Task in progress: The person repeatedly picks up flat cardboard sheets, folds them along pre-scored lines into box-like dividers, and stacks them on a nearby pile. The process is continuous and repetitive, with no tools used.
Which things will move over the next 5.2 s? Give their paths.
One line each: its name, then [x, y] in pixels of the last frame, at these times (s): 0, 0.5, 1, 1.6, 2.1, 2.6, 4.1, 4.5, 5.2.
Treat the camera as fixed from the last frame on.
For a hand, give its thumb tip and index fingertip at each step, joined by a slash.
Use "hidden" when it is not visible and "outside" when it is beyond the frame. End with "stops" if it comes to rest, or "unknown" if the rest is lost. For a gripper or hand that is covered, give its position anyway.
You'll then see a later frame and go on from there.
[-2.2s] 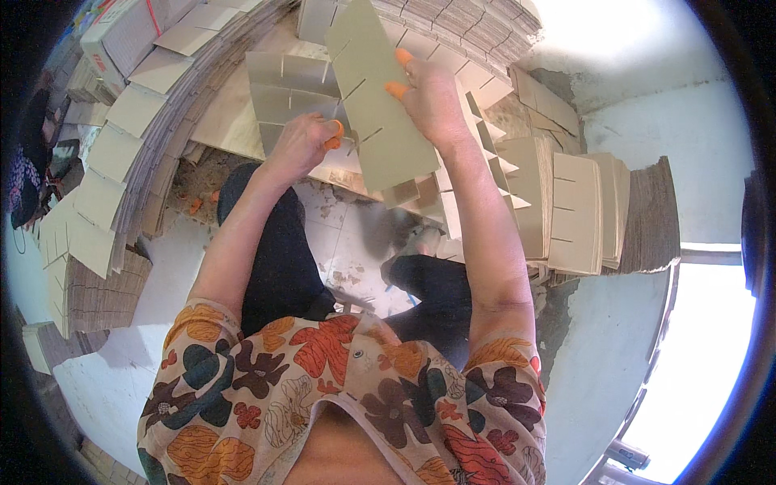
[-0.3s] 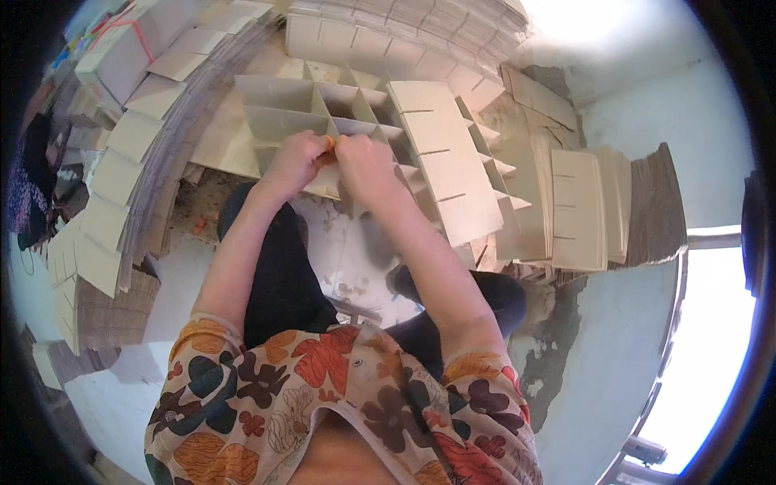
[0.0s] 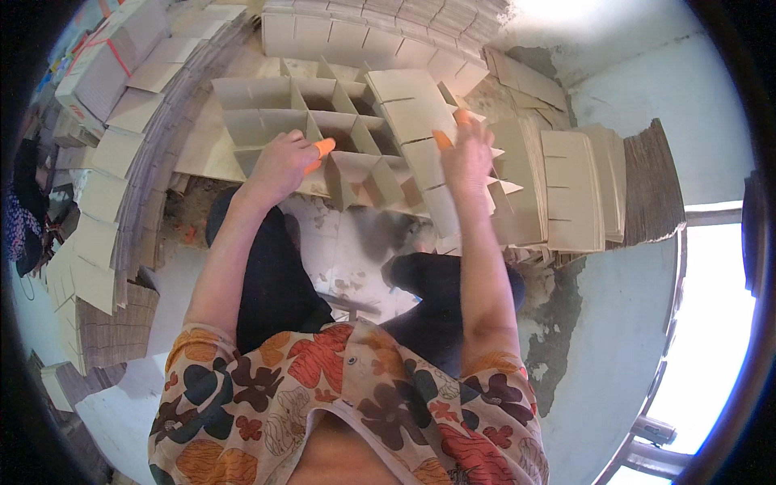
assembled cardboard divider grid: [358, 136] [347, 135] [316, 127] [357, 137] [353, 122] [353, 130] [370, 135] [385, 60] [166, 113]
short slotted cardboard sheet: [424, 143] [451, 141] [361, 103] [283, 105] [278, 121] [267, 123] hidden hidden hidden
short slotted cardboard sheet: hidden [408, 137] [408, 137] [408, 137] [408, 137] [408, 137] [555, 148] [578, 180] [555, 144]
left hand: [316, 162]/[326, 144] [313, 165]/[319, 138] [260, 160]/[255, 142] [262, 155]/[258, 151] [266, 152]/[262, 146] [263, 148]/[260, 143] [293, 106]/[298, 90] [230, 107]/[227, 89] [124, 139]/[125, 124]
right hand: [439, 135]/[459, 115] [473, 139]/[476, 139] [381, 79]/[397, 43] [284, 82]/[286, 50] [268, 99]/[270, 87] [276, 158]/[279, 150] [566, 161]/[577, 163] [590, 186]/[603, 188] [565, 161]/[563, 169]

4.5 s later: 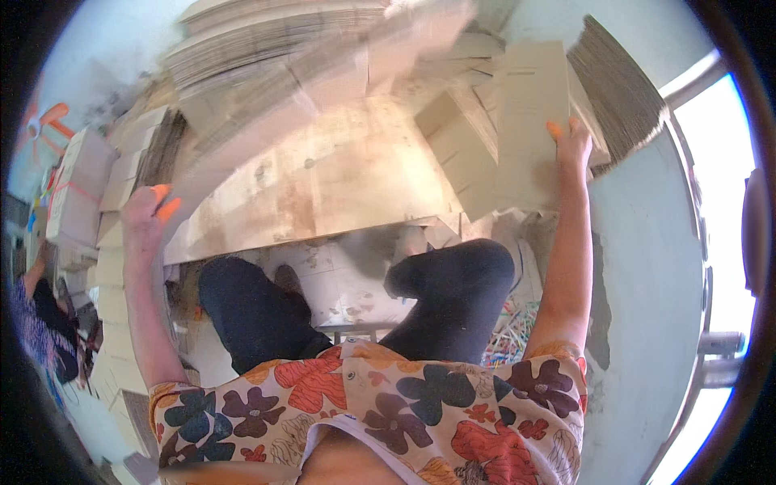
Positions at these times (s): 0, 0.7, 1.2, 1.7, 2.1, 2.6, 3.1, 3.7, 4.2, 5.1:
assembled cardboard divider grid: [303, 97] [146, 216] [146, 220] [146, 220] hidden hidden hidden hidden hidden hidden
short slotted cardboard sheet: [533, 124] [489, 98] [325, 129] [383, 64] [426, 59] [421, 61] [412, 57] [406, 65] [403, 58] [396, 60]
long slotted cardboard strip: hidden hidden [266, 98] [266, 98] [295, 98] [300, 103] [300, 115] [349, 140] [366, 138] [365, 146]
long slotted cardboard strip: hidden hidden hidden hidden hidden hidden [301, 76] [301, 76] [297, 88] [313, 89]
left hand: [176, 201]/[168, 189] [115, 250]/[111, 239] [238, 164]/[241, 157] [332, 79]/[324, 76] [355, 74]/[354, 60] [352, 78]/[355, 74] [372, 101]/[374, 98] [390, 95]/[374, 87] [349, 71]/[354, 61] [365, 81]/[368, 78]
right hand: [549, 124]/[566, 120] [510, 111]/[512, 120] [368, 132]/[380, 102] [398, 118]/[427, 83] [433, 104]/[458, 71] [429, 105]/[452, 71] [423, 102]/[442, 67] [428, 131]/[429, 86] [415, 126]/[430, 82] [420, 132]/[426, 85]

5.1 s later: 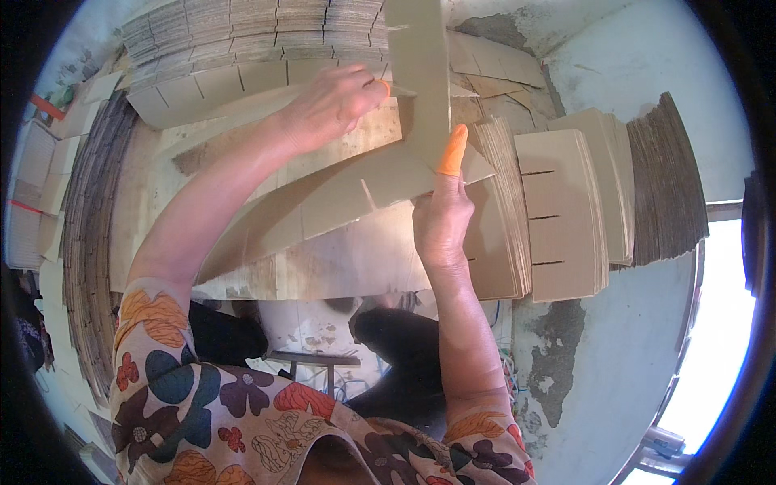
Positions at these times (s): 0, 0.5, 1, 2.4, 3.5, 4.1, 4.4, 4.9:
short slotted cardboard sheet: [422, 85] [418, 86] [426, 101] [412, 104] [397, 176] [395, 235] stops
long slotted cardboard strip: [346, 194] [343, 198] [338, 206] [332, 215] [309, 282] [303, 319] [289, 314] [288, 300]
long slotted cardboard strip: [279, 107] [268, 122] [328, 152] [323, 153] [293, 252] [197, 323] stops
long slotted cardboard strip: [255, 80] [255, 80] [255, 80] [263, 91] [230, 148] [179, 274] stops
short slotted cardboard sheet: hidden hidden hidden hidden hidden [471, 214] [470, 196] [475, 204]
left hand: [363, 98]/[369, 96] [354, 102]/[356, 100] [387, 107]/[368, 79] [347, 60]/[348, 58] [328, 110]/[329, 110] [231, 268]/[212, 248] [227, 301]/[212, 287] [254, 293]/[239, 277]
right hand: [426, 189]/[455, 132] [423, 194]/[451, 135] [426, 201]/[450, 146] [422, 207]/[440, 148] [424, 253]/[422, 198] [491, 243]/[508, 214] [483, 250]/[497, 233] [488, 240]/[509, 225]

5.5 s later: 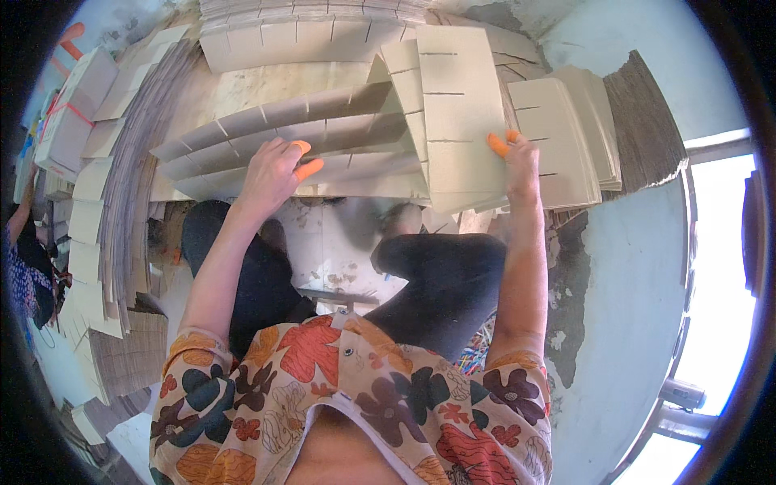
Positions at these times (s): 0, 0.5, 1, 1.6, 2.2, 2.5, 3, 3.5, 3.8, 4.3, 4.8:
long slotted cardboard strip: [315, 176] [310, 178] [296, 177] [293, 176] [292, 174] [291, 174] [302, 172] stops
long slotted cardboard strip: [279, 114] [279, 114] [279, 114] [279, 114] [279, 114] [279, 114] [269, 103] [272, 99] stops
short slotted cardboard sheet: [463, 115] [479, 101] [407, 98] [399, 102] [382, 111] [380, 112] [375, 113] [374, 112] [370, 119] stops
short slotted cardboard sheet: hidden hidden hidden hidden [419, 91] [419, 91] [419, 91] [419, 91] [419, 91] [440, 118] [455, 115]
small bunch of slotted cardboard sheets: [410, 103] [428, 110] stops
left hand: [315, 165]/[304, 151] [332, 164]/[320, 145] [356, 163]/[350, 150] [357, 161]/[352, 154] [357, 159]/[352, 153] [355, 157]/[352, 154] [312, 82]/[310, 76] [301, 86]/[301, 84] [306, 82]/[301, 82] [288, 95]/[281, 77] [276, 136]/[268, 120]
right hand: [494, 136]/[496, 134] [509, 126]/[514, 114] [445, 120]/[449, 93] [438, 124]/[441, 97] [412, 135]/[413, 125] [411, 132]/[415, 122] [411, 143]/[406, 122] [410, 136]/[409, 130] [398, 138]/[400, 129] [474, 139]/[483, 134] [498, 127]/[501, 125]

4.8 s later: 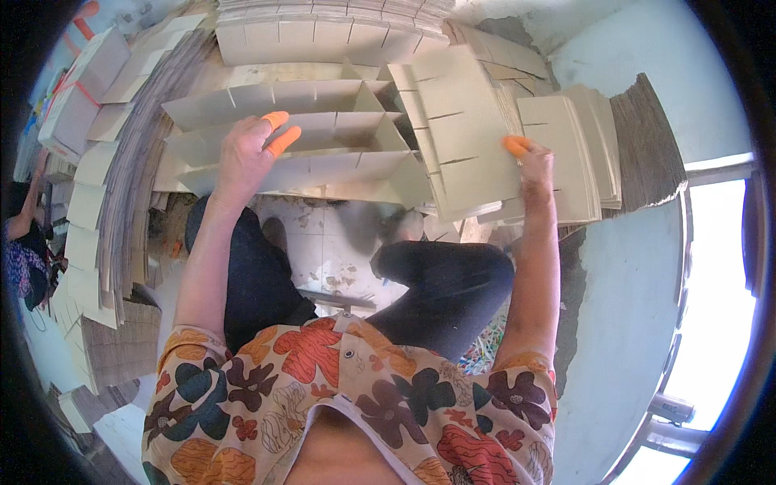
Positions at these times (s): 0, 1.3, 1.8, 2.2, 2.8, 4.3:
long slotted cardboard strip: [309, 173] [277, 173] [307, 178] [313, 175] [305, 175] [298, 172]
short slotted cardboard sheet: [467, 127] [343, 122] [337, 130] stops
short slotted cardboard sheet: hidden [433, 131] [433, 131] [456, 135] [438, 112] [294, 111]
left hand: [288, 135]/[282, 118] [331, 164]/[326, 156] [328, 164]/[319, 146] [307, 166]/[298, 150] [297, 165]/[286, 146] [292, 164]/[286, 157]
right hand: [505, 141]/[507, 138] [368, 131]/[363, 126] [457, 129]/[477, 106] [483, 151]/[485, 156] [481, 126]/[483, 124] [331, 107]/[329, 76]

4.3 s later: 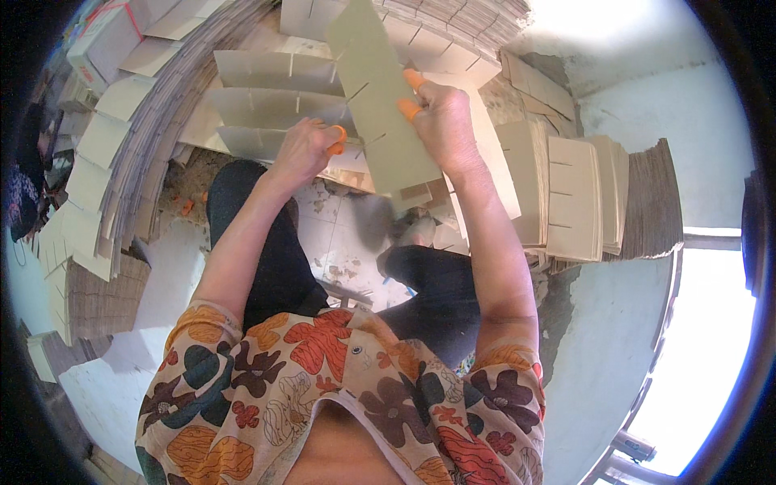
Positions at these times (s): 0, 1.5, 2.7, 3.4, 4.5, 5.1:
long slotted cardboard strip: [346, 158] [357, 163] [314, 149] [339, 155] [329, 154] [270, 146]
short slotted cardboard sheet: [382, 99] [351, 117] [351, 117] [351, 117] [351, 117] hidden
short slotted cardboard sheet: [487, 145] [492, 149] [318, 101] [307, 115] [307, 115] hidden
short slotted cardboard sheet: hidden [451, 141] [451, 141] [451, 141] [485, 99] [280, 82]
left hand: [340, 148]/[337, 140] [338, 154]/[333, 133] [297, 135]/[292, 130] [296, 136]/[294, 129] [255, 133]/[244, 107] [251, 131]/[249, 126]
right hand: [403, 105]/[408, 75] [521, 164]/[527, 163] [332, 98]/[330, 94] [463, 132]/[494, 112] [524, 104]/[539, 87] [285, 70]/[299, 47]

